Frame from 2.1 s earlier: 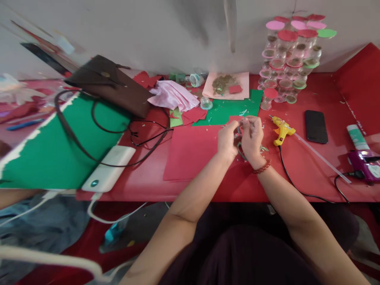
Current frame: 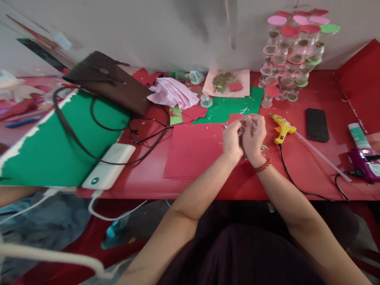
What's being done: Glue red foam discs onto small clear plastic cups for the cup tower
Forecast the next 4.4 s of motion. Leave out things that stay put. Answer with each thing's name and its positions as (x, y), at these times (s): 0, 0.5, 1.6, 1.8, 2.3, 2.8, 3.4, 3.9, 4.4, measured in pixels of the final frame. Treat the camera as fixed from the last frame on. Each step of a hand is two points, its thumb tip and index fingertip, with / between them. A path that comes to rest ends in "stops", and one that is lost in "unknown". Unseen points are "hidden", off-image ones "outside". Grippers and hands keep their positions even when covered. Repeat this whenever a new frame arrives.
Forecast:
small clear plastic cup: (245, 125) (244, 125) (248, 122) (246, 123) (246, 121) (244, 125) (246, 124) (250, 124) (254, 122)
left hand: (244, 120)/(245, 121) (242, 121)/(243, 124) (249, 119)/(249, 117) (244, 118)/(246, 115) (242, 119)/(244, 117) (242, 120)/(241, 125) (238, 117)/(241, 117) (238, 119)/(243, 118) (239, 126)/(241, 130)
right hand: (249, 118)/(247, 120) (247, 119)/(245, 123) (259, 112)/(251, 116) (257, 107)/(244, 113) (254, 109)/(241, 115) (250, 112)/(245, 123) (254, 109)/(246, 119) (266, 108)/(247, 119) (270, 109)/(254, 116)

